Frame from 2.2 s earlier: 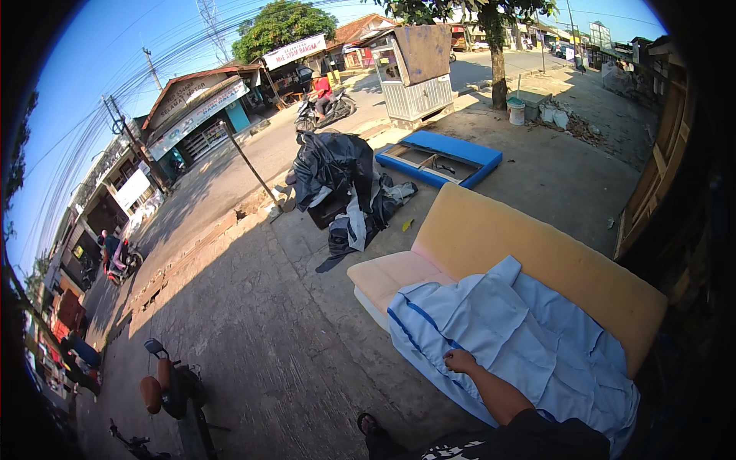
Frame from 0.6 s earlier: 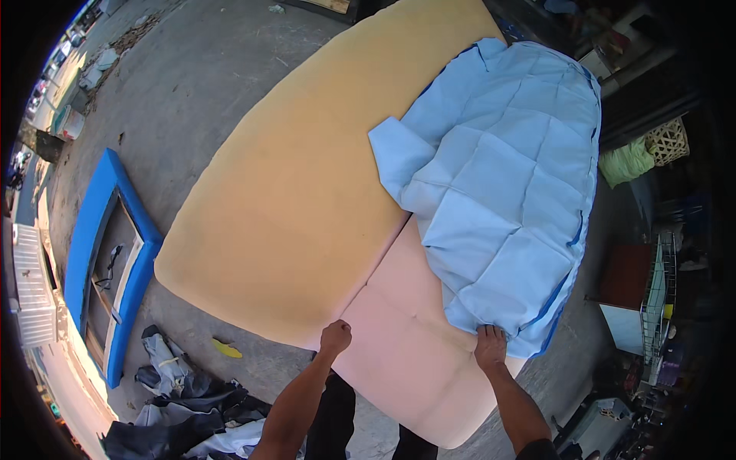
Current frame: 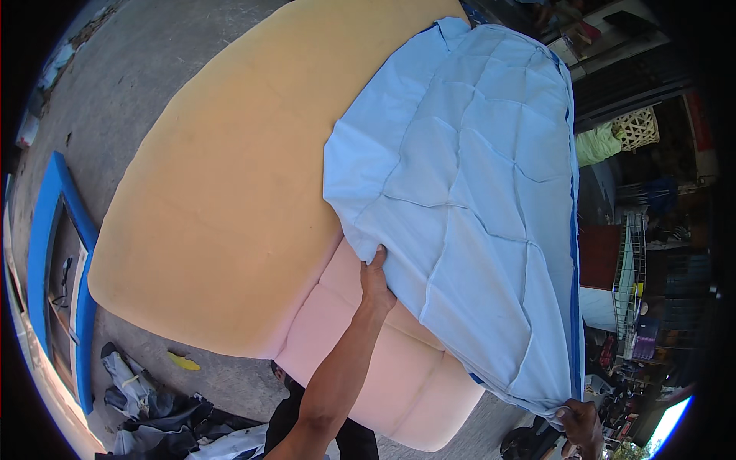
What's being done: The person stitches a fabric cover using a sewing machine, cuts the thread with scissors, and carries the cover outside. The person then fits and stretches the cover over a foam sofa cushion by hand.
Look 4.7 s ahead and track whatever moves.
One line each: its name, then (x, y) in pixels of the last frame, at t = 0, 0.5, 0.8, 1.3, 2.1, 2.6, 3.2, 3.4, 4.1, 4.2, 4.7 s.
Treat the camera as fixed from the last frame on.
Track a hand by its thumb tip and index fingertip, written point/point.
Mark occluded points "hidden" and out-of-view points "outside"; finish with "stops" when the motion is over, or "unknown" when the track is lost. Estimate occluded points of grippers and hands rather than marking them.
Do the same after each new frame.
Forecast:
light blue fabric sofa cover: (477, 207) (454, 209) (451, 220) (434, 242) (445, 239) (483, 208) (472, 216) (451, 216) (527, 134) (567, 105) (428, 248)
left hand: (381, 248)/(381, 245) (321, 310)/(305, 321) (304, 306)/(299, 298) (262, 324)/(278, 308) (293, 388)/(288, 372) (345, 261)/(340, 238) (271, 250)/(283, 239) (237, 243)/(254, 239) unknown
right hand: (561, 414)/(559, 425) (516, 414)/(521, 416) (527, 426)/(531, 425) (510, 444)/(513, 439) (538, 424)/(543, 422) (605, 379)/(603, 378) (503, 364)/(530, 334) (462, 365)/(477, 334) unknown

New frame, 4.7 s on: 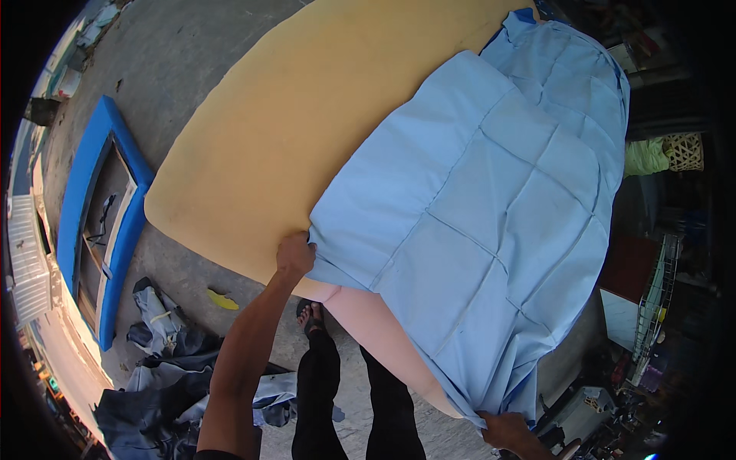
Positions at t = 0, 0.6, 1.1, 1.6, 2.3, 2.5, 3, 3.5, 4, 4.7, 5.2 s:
light blue fabric sofa cover: (489, 213) (484, 236) (479, 236) (484, 247) (480, 245) (486, 241) (495, 218) (491, 221) (504, 222) (496, 225) (496, 228)
left hand: (314, 246)/(306, 240) (281, 279)/(277, 273) (317, 321)/(320, 320) (341, 326)/(344, 322) (327, 309)/(320, 308) (324, 307)/(322, 311) (369, 285)/(369, 275) (363, 265)/(360, 264) (371, 266)/(364, 266) (378, 279)/(369, 263) (367, 279)/(360, 271)
right hand: (481, 433)/(478, 419) outside (416, 308)/(421, 289) (418, 240)/(421, 233) (364, 267)/(365, 260) (371, 269)/(378, 264) (386, 252)/(386, 241) (384, 252)/(388, 247) (415, 195)/(416, 182) (391, 252)/(388, 238) (375, 266)/(380, 264)

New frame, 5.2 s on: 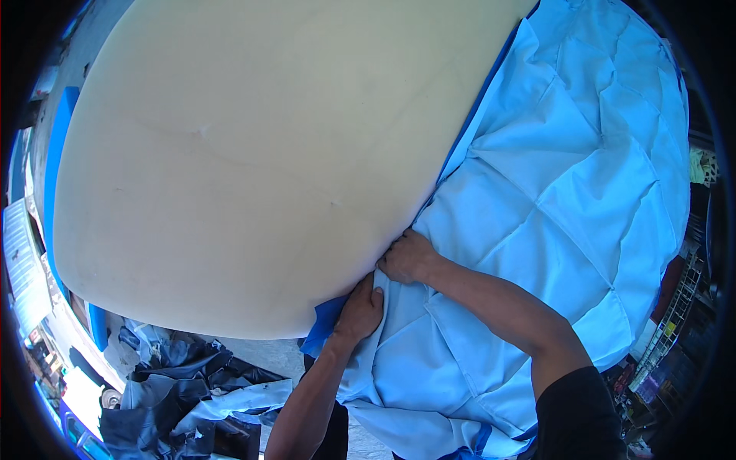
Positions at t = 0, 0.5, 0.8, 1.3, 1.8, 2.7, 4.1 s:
light blue fabric sofa cover: (546, 236) (538, 239) (536, 239) (525, 240) (516, 256) (651, 81) (651, 81)
left hand: (377, 298)/(369, 281) (363, 321)/(345, 297) (353, 347)/(344, 328) (377, 360)/(369, 342) (373, 369)/(360, 353) (234, 357)/(234, 355) (664, 151)/(655, 149)
right hand: (390, 278)/(396, 271) (378, 277)/(380, 262) (364, 325)/(368, 304) (363, 338)/(360, 317) (367, 330)/(354, 314) (532, 422)/(537, 413) (665, 291)/(661, 285)

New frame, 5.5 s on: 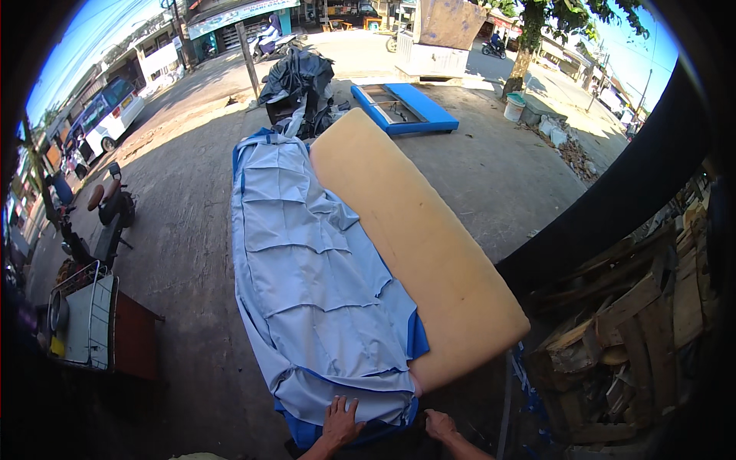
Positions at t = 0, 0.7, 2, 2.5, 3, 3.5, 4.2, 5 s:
light blue fabric sofa cover: (313, 282) (320, 304) (313, 308) (308, 305) (306, 294) (295, 294) (299, 299) (309, 297)
left hand: (367, 427)/(358, 406) (354, 395)/(354, 394) (368, 419)/(369, 414) (371, 422)/(371, 415) (371, 422)/(370, 421) (370, 421)/(366, 417) (375, 415)/(366, 412) (375, 415)/(372, 410)
right hand: (427, 419)/(426, 412) (396, 356)/(397, 358) (373, 343)/(379, 343) (367, 317)/(372, 318) (366, 279)/(363, 278) (358, 282)/(358, 279) (376, 306)/(373, 304) (391, 347)/(392, 348)

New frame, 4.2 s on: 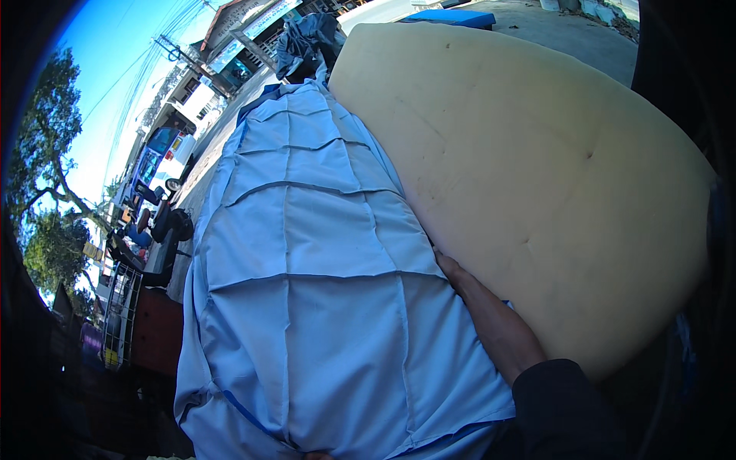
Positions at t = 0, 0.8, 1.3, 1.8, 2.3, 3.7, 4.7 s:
light blue fabric sofa cover: (322, 259) (330, 248) (329, 249) (328, 244) (329, 226) stops
left hand: outside outside outside outside outside (101, 153)/(116, 137) (381, 182)/(382, 188)
right hand: (433, 243)/(433, 244) (461, 313)/(468, 316) (478, 321)/(484, 326) (451, 293)/(458, 303) (534, 422)/(544, 411) (234, 249)/(250, 255) (383, 182)/(391, 193)

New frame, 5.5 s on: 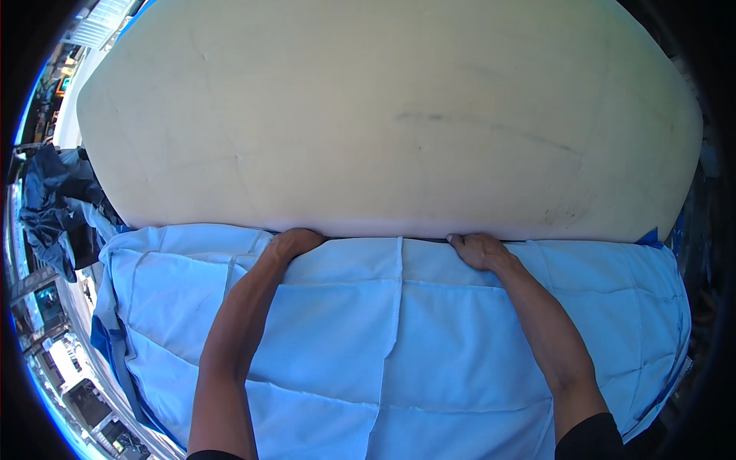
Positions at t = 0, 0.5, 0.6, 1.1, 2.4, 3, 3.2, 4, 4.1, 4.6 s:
light blue fabric sofa cover: (391, 339) (386, 341) (383, 339) (403, 339) (470, 396) (489, 406) (478, 405) (464, 406) stops
left hand: (312, 231)/(300, 239) (248, 237)/(248, 235) (258, 234)/(258, 229) (264, 231)/(261, 230) outside/(209, 451) outside outside outside outside/(249, 459) outside
right hand: (447, 235)/(456, 237) (453, 230)/(465, 243) (454, 231)/(467, 243) (452, 231)/(467, 241) (573, 452)/(577, 447) (607, 439)/(606, 437) (598, 443)/(595, 443) outside outside outside

